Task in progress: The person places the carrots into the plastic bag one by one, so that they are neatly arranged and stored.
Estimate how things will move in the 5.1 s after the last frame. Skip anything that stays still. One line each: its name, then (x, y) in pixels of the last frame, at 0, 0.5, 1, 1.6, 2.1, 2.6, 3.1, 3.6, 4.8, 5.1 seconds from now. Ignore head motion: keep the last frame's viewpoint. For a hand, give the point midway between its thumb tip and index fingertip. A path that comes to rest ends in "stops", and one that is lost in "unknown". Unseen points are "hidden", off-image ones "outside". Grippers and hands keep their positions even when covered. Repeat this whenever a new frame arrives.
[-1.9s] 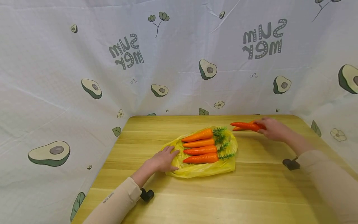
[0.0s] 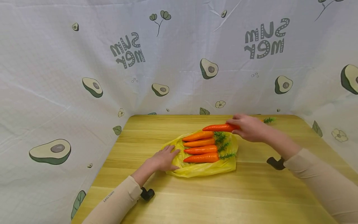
dark orange carrot: (220, 128) (214, 133) (206, 137) (201, 142) stops
right hand: (236, 130) (229, 135) (222, 139) (217, 143) (214, 144) (213, 144) (216, 141) (226, 130) (254, 121) (258, 122)

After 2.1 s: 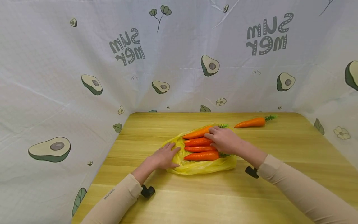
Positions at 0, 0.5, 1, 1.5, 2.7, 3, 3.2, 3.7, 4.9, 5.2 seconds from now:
right hand: (214, 142) (214, 142) (217, 139) (227, 128) (256, 119) (259, 120) (260, 121) (263, 124) (266, 125) (266, 126)

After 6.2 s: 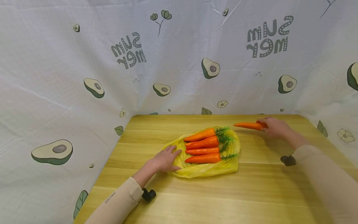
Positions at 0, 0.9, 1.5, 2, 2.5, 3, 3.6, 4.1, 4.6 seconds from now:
light orange carrot: (251, 126) (247, 123) (240, 124) (232, 126) (225, 131) (218, 137) (210, 144) (204, 150) (203, 152)
right hand: (268, 127) (264, 124) (256, 124) (249, 128) (243, 133) (236, 139) (228, 145) (221, 150) (218, 152)

